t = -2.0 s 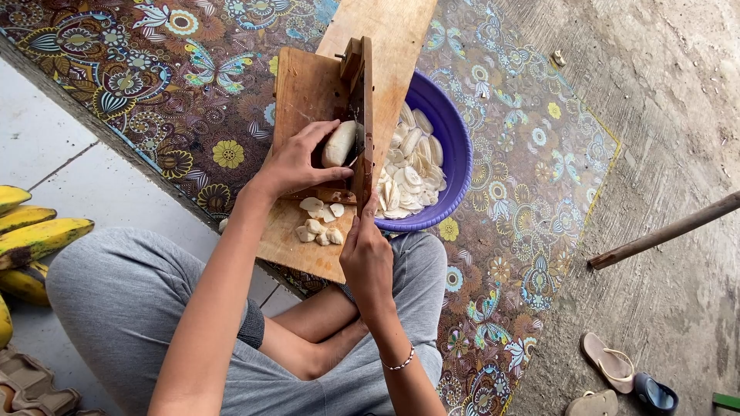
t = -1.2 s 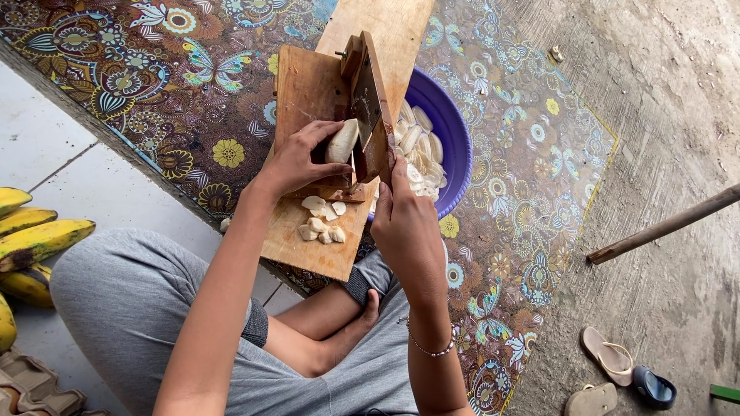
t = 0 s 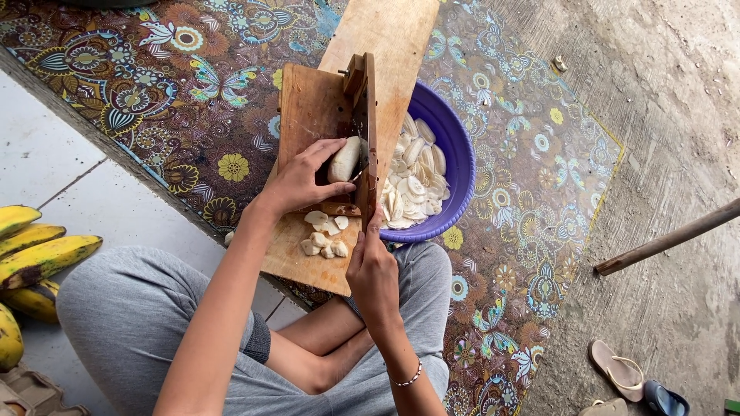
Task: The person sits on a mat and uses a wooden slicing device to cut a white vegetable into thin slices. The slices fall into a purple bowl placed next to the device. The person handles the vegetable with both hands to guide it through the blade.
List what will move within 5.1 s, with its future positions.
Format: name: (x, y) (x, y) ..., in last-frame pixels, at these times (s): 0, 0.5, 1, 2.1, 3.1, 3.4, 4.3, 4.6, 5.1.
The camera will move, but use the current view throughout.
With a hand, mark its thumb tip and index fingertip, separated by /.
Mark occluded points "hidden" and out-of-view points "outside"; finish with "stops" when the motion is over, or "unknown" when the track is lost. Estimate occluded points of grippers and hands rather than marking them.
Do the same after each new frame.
wooden slicer with hinged blade arm: (368, 139) (374, 124) (372, 134) (394, 123) (373, 135) (374, 134) (384, 132) (374, 136) (389, 124)
right hand: (358, 240)/(372, 208) (388, 205)/(397, 175) (374, 229)/(388, 195) (392, 211)/(407, 173) (364, 241)/(388, 202) (359, 243)/(383, 206) (377, 228)/(395, 192) (360, 241)/(374, 205) (391, 205)/(405, 169)

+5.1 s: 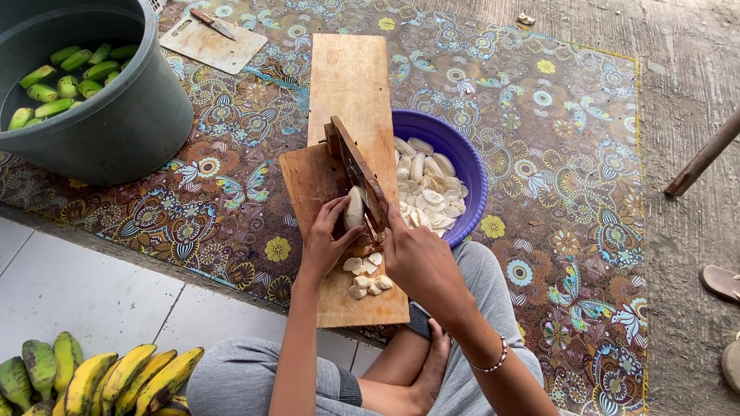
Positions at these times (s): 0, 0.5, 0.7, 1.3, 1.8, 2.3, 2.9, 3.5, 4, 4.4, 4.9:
right hand: (388, 235)/(391, 199) (388, 256)/(392, 215) (391, 260)/(394, 221) (389, 269)/(391, 232) (388, 237)/(391, 204) (388, 261)/(392, 223) (388, 265)/(392, 229) (389, 258)/(392, 220) (387, 271)/(391, 236) (388, 240)/(393, 208) (389, 257)/(394, 222)

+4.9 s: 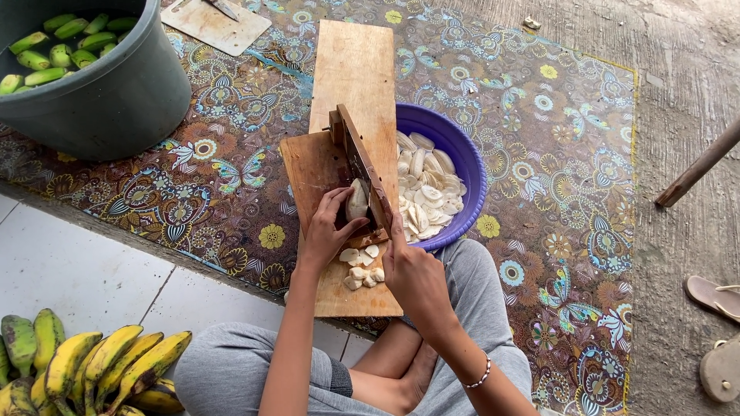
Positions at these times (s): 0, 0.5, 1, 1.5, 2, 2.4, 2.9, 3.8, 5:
right hand: (391, 249)/(397, 214) (386, 264)/(392, 229) (391, 229)/(394, 198) (387, 260)/(395, 224) (391, 251)/(397, 217) (391, 240)/(396, 207) (387, 260)/(393, 223) (390, 239)/(396, 206) (390, 232)/(396, 196)

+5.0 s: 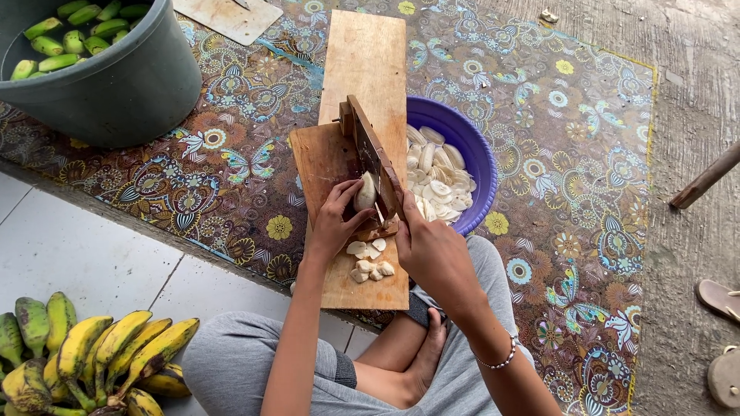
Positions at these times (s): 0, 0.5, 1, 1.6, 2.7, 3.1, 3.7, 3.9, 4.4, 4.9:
right hand: (400, 225)/(407, 189) (402, 232)/(406, 215) (398, 251)/(405, 211) (396, 256)/(401, 221) (409, 243)/(400, 188) (404, 250)/(396, 199) (398, 260)/(392, 221) (397, 260)/(391, 220) (410, 232)/(397, 176) (409, 241)/(396, 186)

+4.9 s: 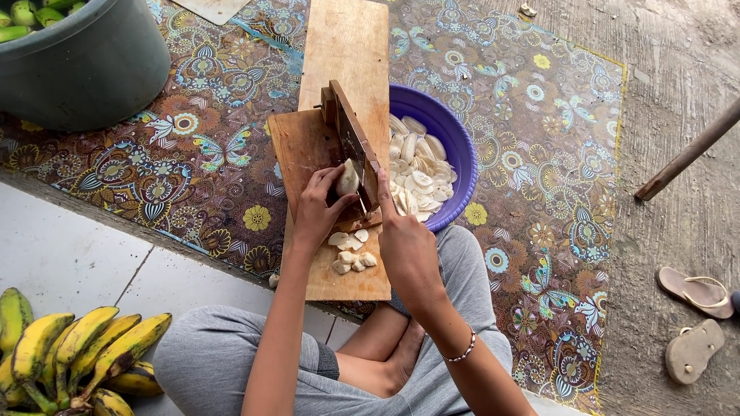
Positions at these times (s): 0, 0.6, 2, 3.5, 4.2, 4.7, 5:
right hand: (394, 232)/(382, 175) (386, 246)/(377, 198) (394, 234)/(383, 177) (393, 227)/(383, 168) (391, 233)/(384, 177) (385, 244)/(381, 196) (381, 250)/(378, 206)

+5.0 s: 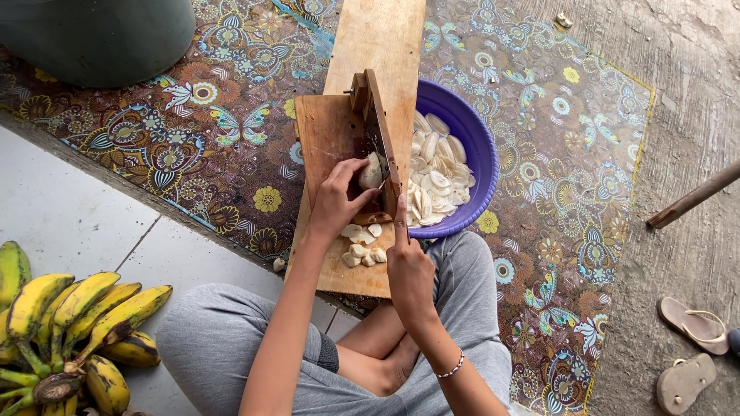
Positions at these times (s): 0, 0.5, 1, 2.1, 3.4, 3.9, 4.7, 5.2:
right hand: (398, 249)/(401, 204) (415, 235)/(413, 176) (419, 230)/(414, 163) (403, 250)/(402, 204) (416, 235)/(413, 172) (407, 246)/(405, 194) (400, 249)/(402, 203) (416, 230)/(411, 164)

